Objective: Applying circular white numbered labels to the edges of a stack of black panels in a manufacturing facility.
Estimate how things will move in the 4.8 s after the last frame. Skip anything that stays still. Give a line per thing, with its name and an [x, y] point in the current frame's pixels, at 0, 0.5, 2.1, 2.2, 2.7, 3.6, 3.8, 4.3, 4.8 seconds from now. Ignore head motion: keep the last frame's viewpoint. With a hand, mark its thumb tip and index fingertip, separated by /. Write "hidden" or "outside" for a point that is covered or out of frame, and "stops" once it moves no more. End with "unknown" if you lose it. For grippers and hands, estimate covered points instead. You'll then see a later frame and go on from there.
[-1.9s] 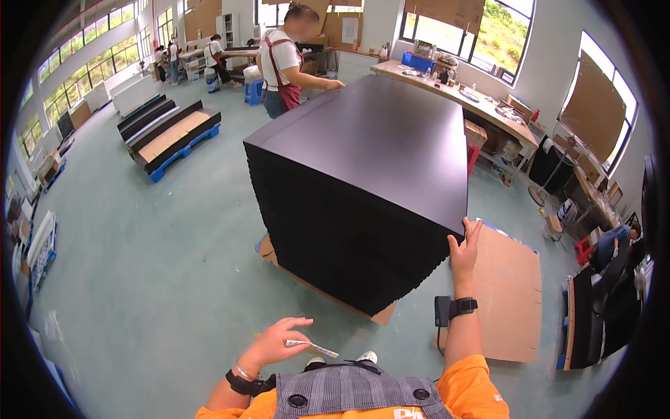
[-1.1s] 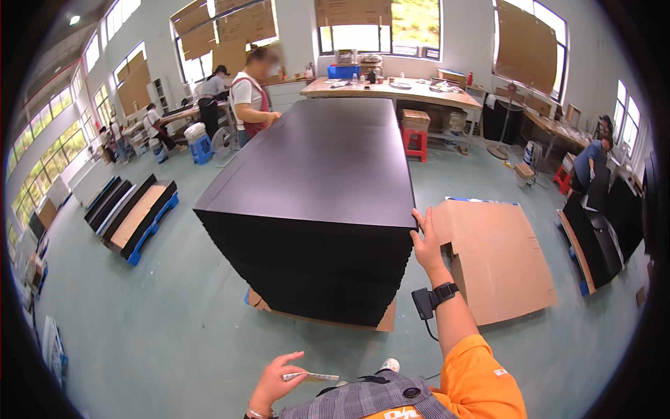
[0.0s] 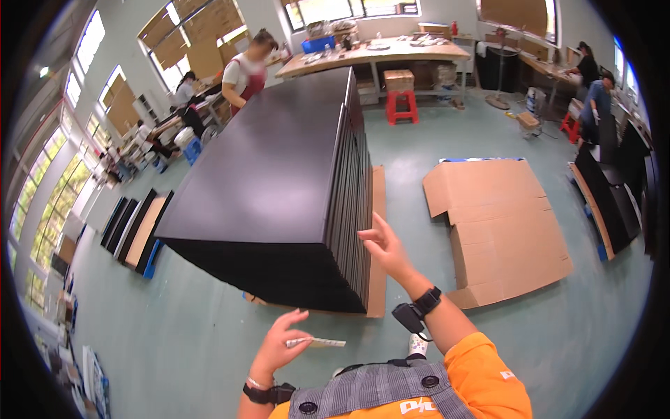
yellow label backing sheet: [316, 343] [352, 312] [328, 295] [326, 296] [336, 300] [351, 305] [354, 292] [356, 325] [355, 299]
left hand: [310, 342]/[309, 337] [344, 315]/[346, 310] [321, 297]/[321, 300] [320, 299]/[319, 302] [325, 310]/[322, 315] [346, 310]/[344, 308] [351, 297]/[349, 296] [343, 280]/[341, 285] [351, 302]/[347, 305]
right hand: [368, 242]/[375, 216] [399, 257]/[399, 259] [401, 287]/[401, 292] [406, 287]/[405, 292] [416, 287]/[415, 292] [423, 291]/[422, 296] [423, 290]/[423, 294] [426, 284]/[426, 288] [429, 280]/[429, 285]

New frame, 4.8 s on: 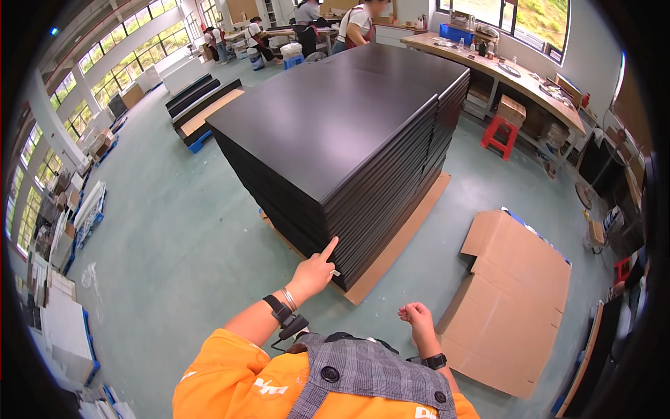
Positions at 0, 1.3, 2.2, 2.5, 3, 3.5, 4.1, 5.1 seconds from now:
yellow label backing sheet: [335, 273] [339, 254] [334, 272] [342, 260] [342, 271] [332, 286] [358, 297] [358, 253]
left hand: [330, 273]/[324, 273] [333, 256]/[332, 253] [330, 272]/[328, 269] [339, 256]/[339, 252] [340, 267]/[338, 264] [337, 276]/[336, 273] [357, 292]/[358, 288] [358, 260]/[357, 252]
right hand: [408, 304]/[405, 308] [403, 309]/[400, 313] [401, 313]/[398, 316] [401, 312]/[398, 315] [403, 311]/[399, 315] [405, 312]/[402, 315] [412, 318]/[409, 322] [365, 212]/[370, 210]

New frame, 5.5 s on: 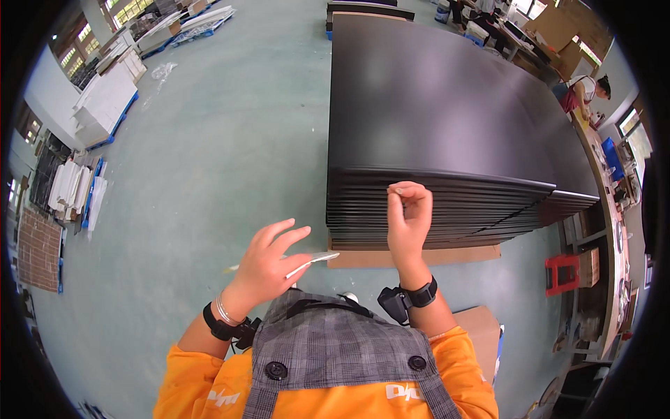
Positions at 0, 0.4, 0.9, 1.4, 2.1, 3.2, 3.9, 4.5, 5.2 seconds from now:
yellow label backing sheet: [313, 263] [271, 260] [300, 240] [323, 211] [321, 207] [288, 234] [279, 234] [281, 237] [286, 238]
round white label: hidden hidden [362, 190] [349, 180] stops
left hand: [303, 265]/[306, 261] [262, 264]/[263, 259] [294, 238]/[292, 235] [322, 210]/[317, 207] [317, 205]/[313, 202] [289, 215]/[289, 214] [275, 210]/[275, 212] [280, 217]/[279, 216] [279, 219]/[280, 220]
right hand: [391, 194]/[400, 191] [347, 189]/[358, 185] [366, 194]/[373, 196] [356, 184]/[362, 188] [359, 181]/[376, 194] [329, 226]/[328, 224] [350, 192]/[356, 197] [315, 224]/[317, 222] [349, 204]/[355, 206]

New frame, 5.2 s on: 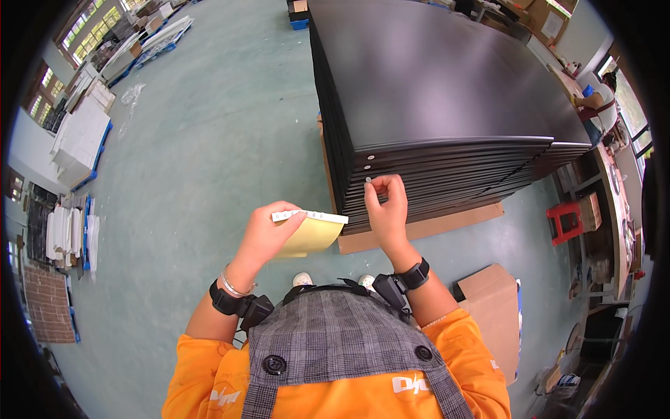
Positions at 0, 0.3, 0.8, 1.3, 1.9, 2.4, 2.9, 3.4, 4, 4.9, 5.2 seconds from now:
yellow label backing sheet: [312, 233] [308, 235] [313, 235] [312, 244] [309, 241] [312, 229] [314, 239] [314, 239] [312, 253] [305, 239] [310, 235]
left hand: [302, 214]/[301, 215] [300, 215]/[298, 216] [309, 218]/[307, 218] [313, 221]/[311, 221] [305, 217]/[304, 219] [304, 217]/[302, 217] [309, 220]/[307, 221] [309, 223]/[308, 222] [311, 226]/[310, 226] [296, 217]/[295, 218] [301, 217]/[300, 216]
right hand: [367, 186]/[374, 187] [367, 176]/[374, 180] [340, 218]/[344, 216] [335, 222]/[339, 222] [362, 183]/[369, 186] [368, 181]/[376, 189] [338, 222]/[338, 220] [343, 226]/[345, 223] [336, 229]/[340, 229] [361, 187]/[370, 193] [375, 190]/[378, 195]

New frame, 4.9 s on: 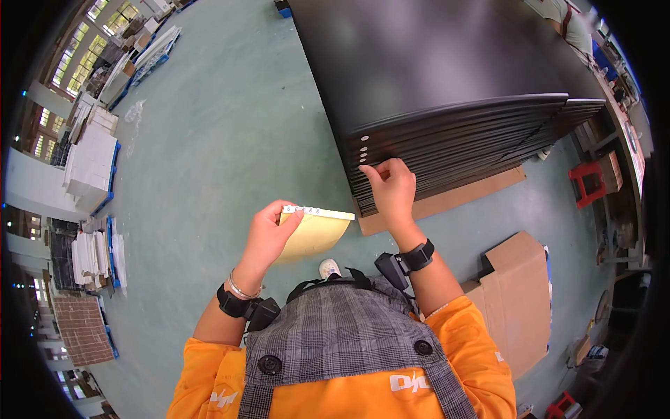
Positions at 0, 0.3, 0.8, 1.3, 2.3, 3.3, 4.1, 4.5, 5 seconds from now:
yellow label backing sheet: [314, 233] [318, 228] [321, 237] [318, 234] [321, 241] [314, 243] [324, 244] [327, 246] [322, 251]
left hand: [301, 211]/[301, 212] [306, 210]/[305, 210] [318, 214]/[317, 214] [308, 216]/[308, 217] [317, 218]/[316, 218] [306, 218]/[306, 220] [323, 218]/[323, 219] stops
right hand: [368, 169]/[377, 175] [382, 171]/[387, 176] [338, 215]/[342, 213] [362, 181]/[367, 181] [333, 220]/[336, 216] [360, 180]/[366, 183] [339, 225]/[341, 223] [344, 223]/[347, 217] [339, 225]/[341, 224]

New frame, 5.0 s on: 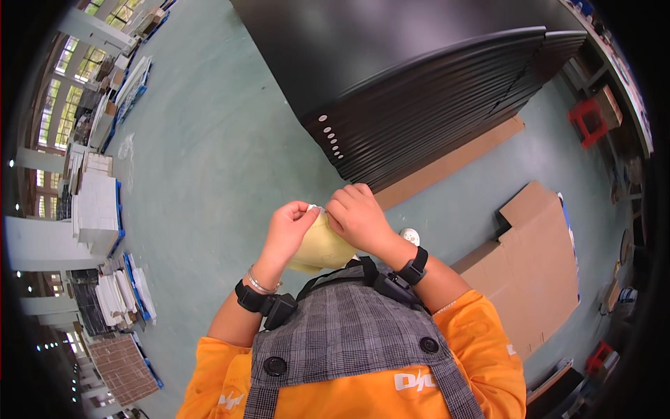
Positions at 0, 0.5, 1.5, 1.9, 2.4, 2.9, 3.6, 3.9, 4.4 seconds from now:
yellow label backing sheet: [321, 242] [319, 236] [316, 225] [314, 231] [315, 228] [313, 228] [319, 235] [318, 238] [313, 235]
round white label: hidden hidden hidden hidden hidden hidden [317, 198] [319, 202] [346, 173]
left hand: [316, 208]/[317, 213] [304, 207]/[304, 211] [310, 198]/[310, 200] [316, 199]/[316, 200] [305, 195]/[307, 199] [302, 195]/[303, 200] [317, 201]/[319, 202] [315, 204]/[319, 208] [299, 199]/[303, 206]
right hand: [333, 212]/[334, 210] [346, 167]/[351, 169] [340, 179]/[346, 180] [326, 204]/[330, 201] [346, 175]/[351, 176] [345, 167]/[352, 170] [326, 204]/[329, 202] [327, 207]/[331, 206] [346, 177]/[351, 177]

